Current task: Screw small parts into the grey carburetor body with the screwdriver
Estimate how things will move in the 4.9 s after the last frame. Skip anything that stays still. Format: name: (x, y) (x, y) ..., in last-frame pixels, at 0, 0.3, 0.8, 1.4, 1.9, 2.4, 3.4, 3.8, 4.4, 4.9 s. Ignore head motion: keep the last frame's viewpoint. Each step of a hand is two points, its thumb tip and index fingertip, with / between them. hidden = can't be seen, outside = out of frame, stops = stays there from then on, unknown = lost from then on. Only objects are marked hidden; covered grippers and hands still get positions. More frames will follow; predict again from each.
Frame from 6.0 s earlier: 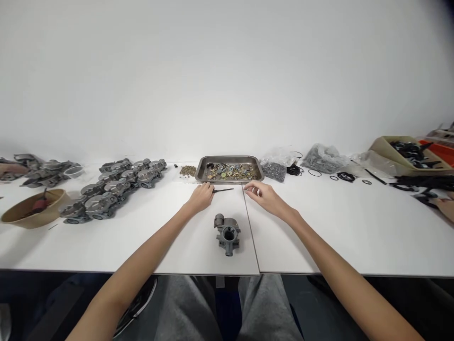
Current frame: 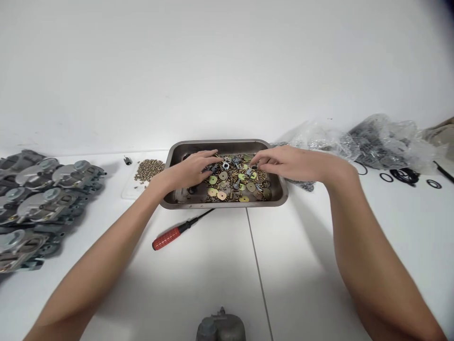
left hand: (211, 171)/(221, 161) (202, 176)/(209, 178) (189, 167)/(196, 171) (191, 164)/(200, 168) (215, 172)/(225, 168) (210, 174)/(211, 181) (212, 163)/(224, 157) (206, 162)/(215, 160) (213, 155)/(216, 155) (222, 164)/(217, 166)
right hand: (261, 168)/(251, 166) (262, 167)/(252, 164) (260, 170)/(250, 167) (260, 172)/(249, 167) (261, 172)/(251, 166) (268, 151)/(256, 153) (273, 155)/(256, 156) (273, 155)/(258, 157) (274, 154)/(260, 156) (259, 163)/(250, 166)

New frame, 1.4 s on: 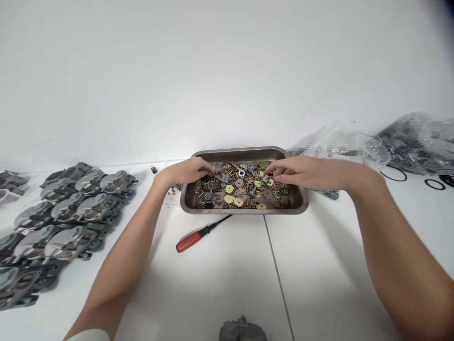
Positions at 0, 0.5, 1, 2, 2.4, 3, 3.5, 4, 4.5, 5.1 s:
small brass shaft with lever: hidden hidden hidden hidden hidden hidden hidden hidden (233, 165) (246, 160)
left hand: (209, 173)/(217, 176) (232, 180)/(241, 175) (227, 182)/(228, 189) (229, 171)/(240, 165) (223, 170)/(232, 168) (229, 164)/(233, 163) (239, 172)/(233, 174) (235, 173)/(239, 169) (233, 166)/(236, 162) (243, 162)/(240, 148)
right hand: (277, 180)/(265, 175) (278, 179)/(267, 173) (284, 158)/(272, 161) (290, 162)/(273, 164) (290, 163)/(274, 164) (291, 162)/(276, 163) (275, 171)/(266, 173) (278, 174)/(268, 175) (277, 174)/(268, 174) (250, 171)/(240, 167)

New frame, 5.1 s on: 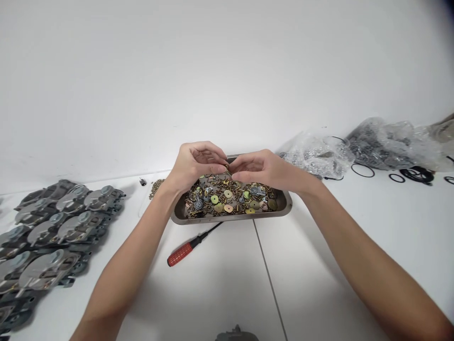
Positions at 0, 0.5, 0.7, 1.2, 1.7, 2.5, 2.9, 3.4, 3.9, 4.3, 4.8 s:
grey carburetor body: (236, 335) (236, 335) (236, 335) (236, 335) (235, 324) (248, 319) (243, 325) (239, 325) (240, 330) (242, 339) (243, 340)
small brass shaft with lever: (229, 169) (230, 164) (231, 166) (183, 207) (145, 242) (153, 242) (145, 305) outside outside outside outside
left hand: (227, 171)/(224, 158) (228, 170)/(227, 156) (230, 168)/(228, 156) (185, 207)/(179, 196) (141, 241)/(140, 230) (144, 239)/(146, 227) (129, 307)/(135, 279) outside outside outside outside
right hand: (233, 180)/(225, 175) (234, 174)/(232, 174) (234, 174)/(231, 174) (254, 235)/(241, 224) outside (217, 222)/(214, 216) outside outside outside outside outside

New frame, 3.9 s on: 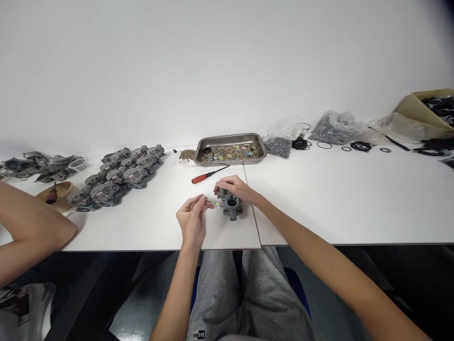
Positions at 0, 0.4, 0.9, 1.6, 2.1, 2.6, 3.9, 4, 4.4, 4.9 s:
red-handled screwdriver: (209, 174) (209, 174) (209, 174) (206, 174) (198, 163) (162, 161) (168, 161) (167, 160) (167, 156) (197, 167)
left hand: (206, 196)/(202, 196) (207, 200)/(203, 202) (220, 203)/(220, 203) (199, 186)/(197, 182) (191, 160)/(188, 159) (156, 149)/(158, 158) (162, 151)/(163, 157) (160, 150)/(162, 157) (156, 146)/(160, 154) (190, 154)/(191, 162)
right hand: (216, 184)/(216, 193) (217, 182)/(216, 193) (217, 182)/(217, 192) (219, 177)/(218, 186) (220, 175)/(219, 184) (222, 171)/(222, 179) (228, 175)/(228, 182) (228, 174)/(229, 182) (229, 172)/(229, 175) (226, 177)/(226, 172)

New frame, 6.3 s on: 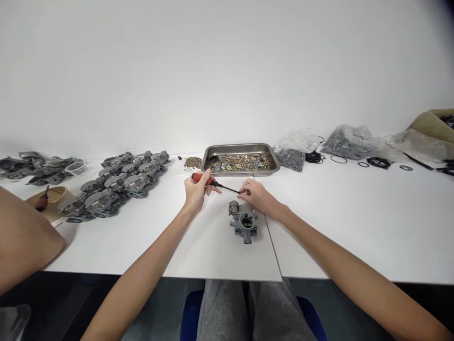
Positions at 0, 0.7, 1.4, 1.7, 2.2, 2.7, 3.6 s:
red-handled screwdriver: (215, 184) (199, 178) (196, 177) (197, 176) (192, 175) (190, 172) (230, 168)
left hand: (210, 170)/(210, 180) (191, 161)/(193, 171) (189, 161)/(190, 170) (189, 161)/(190, 170) (184, 159)/(185, 169) (180, 156)/(182, 167) (236, 143)/(233, 163)
right hand: (239, 194)/(239, 195) (239, 166)/(240, 164) (243, 215)/(240, 215) (243, 221)/(236, 216) (251, 239)/(230, 214) (244, 239)/(230, 226) (245, 235)/(231, 223)

